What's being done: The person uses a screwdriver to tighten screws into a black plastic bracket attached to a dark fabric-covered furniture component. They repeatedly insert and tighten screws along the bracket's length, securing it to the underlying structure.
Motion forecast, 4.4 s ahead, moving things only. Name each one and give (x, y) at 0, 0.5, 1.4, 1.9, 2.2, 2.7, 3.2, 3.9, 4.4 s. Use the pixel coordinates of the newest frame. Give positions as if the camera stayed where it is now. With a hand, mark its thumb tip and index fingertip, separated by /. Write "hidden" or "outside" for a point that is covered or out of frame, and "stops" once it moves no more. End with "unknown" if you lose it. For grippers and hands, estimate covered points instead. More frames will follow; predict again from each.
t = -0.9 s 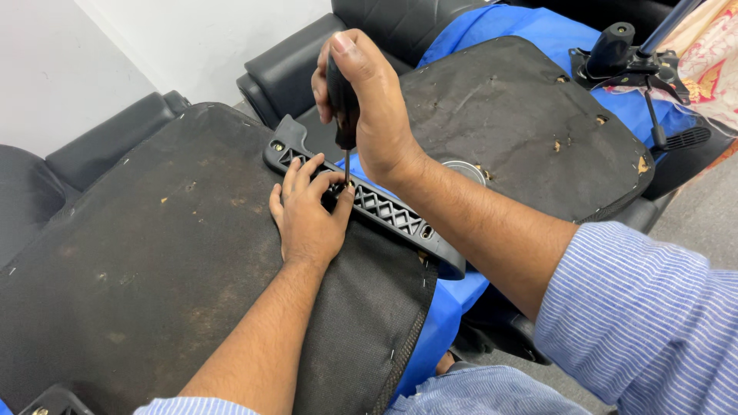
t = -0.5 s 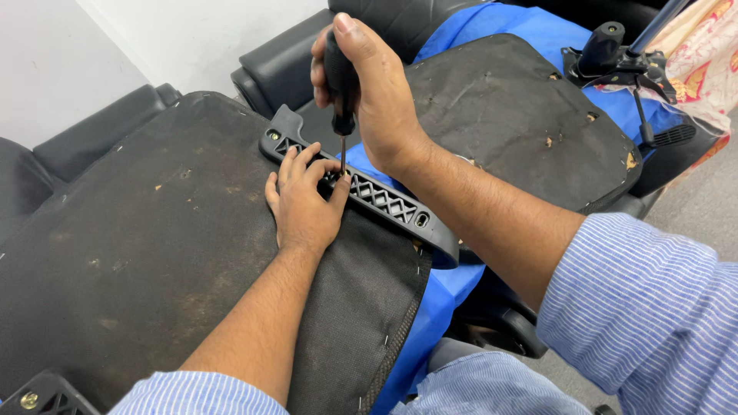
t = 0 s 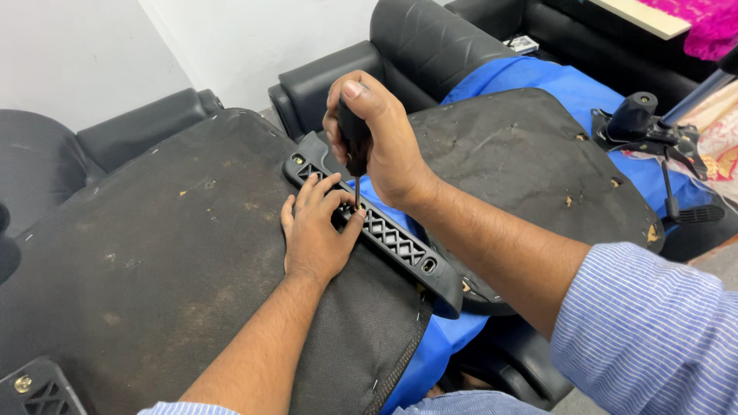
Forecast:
black-handled screwdriver: (355, 144) (352, 146) (351, 148) (351, 139) (350, 148) (359, 139) (336, 142) (330, 143) (320, 138)
right hand: (356, 84)/(336, 112) (340, 94)/(327, 128) (337, 94)/(322, 124) (341, 78)/(322, 120) (328, 94)/(320, 127) (343, 89)/(333, 110) (318, 85)/(309, 124) (309, 79)/(292, 126) (300, 74)/(280, 120)

